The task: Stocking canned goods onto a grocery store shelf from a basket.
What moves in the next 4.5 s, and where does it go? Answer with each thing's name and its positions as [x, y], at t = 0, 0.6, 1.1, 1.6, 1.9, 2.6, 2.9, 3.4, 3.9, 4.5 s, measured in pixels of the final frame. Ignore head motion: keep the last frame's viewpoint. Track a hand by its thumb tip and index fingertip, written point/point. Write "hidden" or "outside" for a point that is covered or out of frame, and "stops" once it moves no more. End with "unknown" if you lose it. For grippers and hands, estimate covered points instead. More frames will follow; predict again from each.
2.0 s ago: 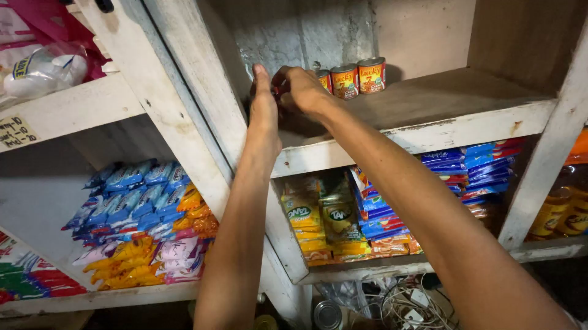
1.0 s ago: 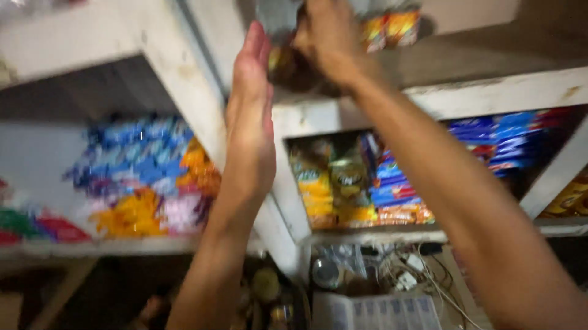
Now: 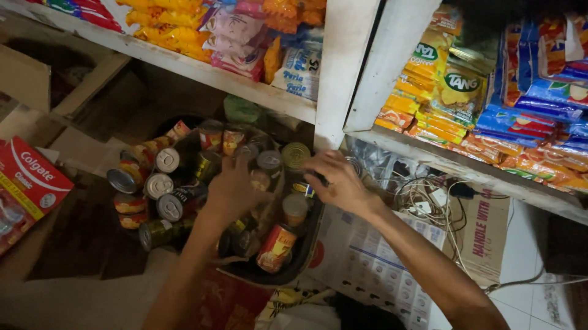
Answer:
small Lucky 7 can: [260, 181] [282, 171] [328, 157] [369, 142] [441, 131] outside outside outside outside outside
left hand: [271, 197]/[245, 151] [289, 189]/[269, 153] [327, 177]/[308, 120] [355, 156]/[341, 99] [412, 150]/[401, 76] unknown
right hand: [307, 177]/[304, 168] [310, 179]/[309, 151] [340, 184]/[342, 149] [380, 164]/[387, 132] [419, 168]/[474, 103] unknown

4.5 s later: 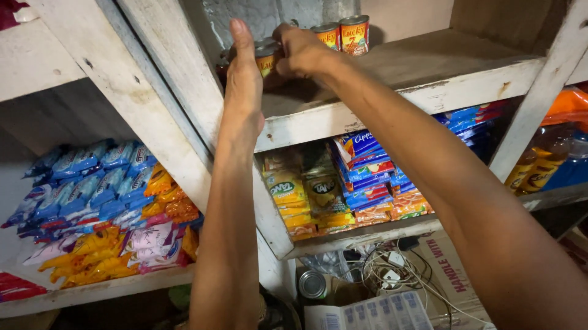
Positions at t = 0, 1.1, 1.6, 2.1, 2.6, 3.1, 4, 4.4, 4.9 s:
small Lucky 7 can marked 25: hidden hidden hidden hidden hidden hidden outside outside [218, 324]
left hand: [233, 26]/[242, 31] [256, 34]/[261, 26] [259, 53]/[265, 56] [229, 263]/[201, 218] [179, 312]/[179, 300] [154, 324]/[149, 314] [155, 316]/[153, 307] outside/[164, 298] [241, 324]/[230, 266]

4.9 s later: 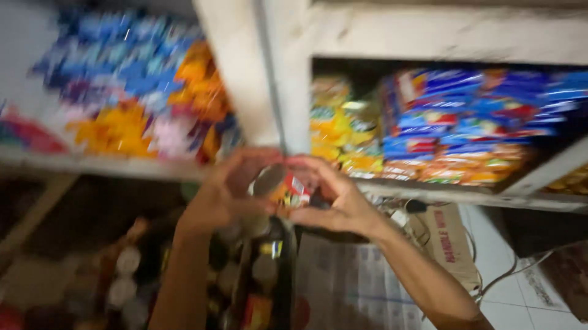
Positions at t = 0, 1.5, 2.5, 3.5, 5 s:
small Lucky 7 can marked 25: [283, 188] outside outside outside outside
left hand: [272, 214]/[273, 156] [320, 65]/outside [321, 62]/outside [307, 68]/outside [278, 105]/[253, 36]
right hand: [296, 218]/[290, 161] outside outside outside outside

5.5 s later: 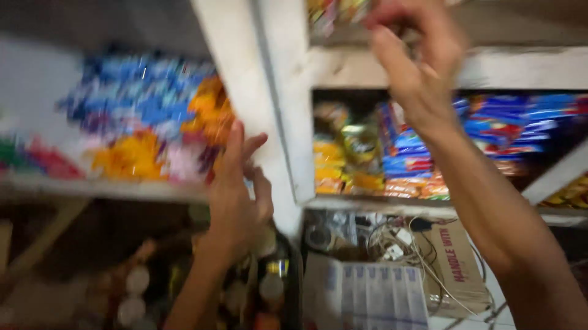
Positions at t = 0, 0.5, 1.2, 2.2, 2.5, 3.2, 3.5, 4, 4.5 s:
small Lucky 7 can: hidden [183, 239] [183, 239] [196, 232] [198, 210] [288, 202] [295, 188] [373, 87] outside
left hand: [256, 170]/[234, 126] [147, 242]/[136, 223] [88, 266]/[75, 255] [214, 225]/[188, 209] [200, 205]/[180, 188] [266, 201]/[279, 202] [271, 198]/[282, 191] [340, 159]/[326, 117] [354, 91]/[324, 33]
right hand: [388, 39]/[382, 29] [282, 216]/[276, 211] [251, 285]/[247, 274] [261, 273]/[258, 266] [264, 258]/[259, 248] [296, 224]/[298, 180] [305, 203]/[313, 161] [355, 116]/[386, 56] [359, 1]/outside

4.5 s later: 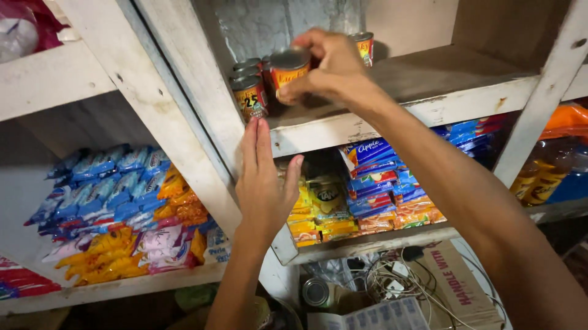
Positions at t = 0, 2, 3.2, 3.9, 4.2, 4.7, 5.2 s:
left hand: [298, 157]/[261, 120] [188, 327]/[171, 310] outside outside outside outside outside

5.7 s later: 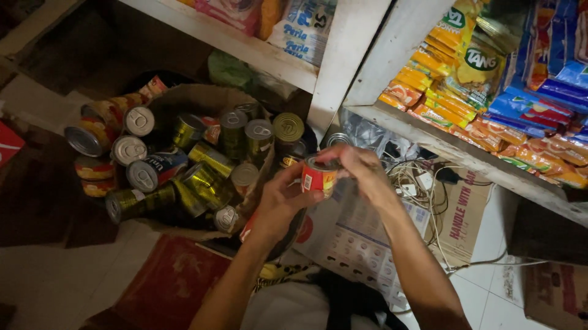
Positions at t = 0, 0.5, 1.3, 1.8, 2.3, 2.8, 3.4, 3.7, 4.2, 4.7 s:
small red and yellow can: [320, 176] [341, 184] [355, 186] [366, 199] [371, 199] [375, 197] [378, 189] [374, 180] [367, 164] [345, 151]
dark basket of cans: [204, 169] [204, 169] [204, 169] [204, 169] [204, 169] [204, 169] [204, 169] [204, 169] [204, 169] [208, 195]
left hand: [319, 195]/[312, 163] [347, 200]/[337, 169] [365, 202]/[346, 178] [376, 211]/[362, 194] [378, 213]/[366, 192] [384, 212]/[372, 190] [387, 203]/[370, 180] [382, 202]/[363, 173] [212, 233]/[220, 227] [221, 230]/[217, 215]
right hand: [341, 159]/[324, 161] [342, 175]/[343, 167] [366, 185]/[359, 169] [370, 194]/[369, 185] [373, 199]/[374, 185] [376, 192]/[378, 182] [383, 185]/[382, 169] [383, 173]/[382, 154] [371, 150]/[357, 139] [339, 143]/[326, 132]

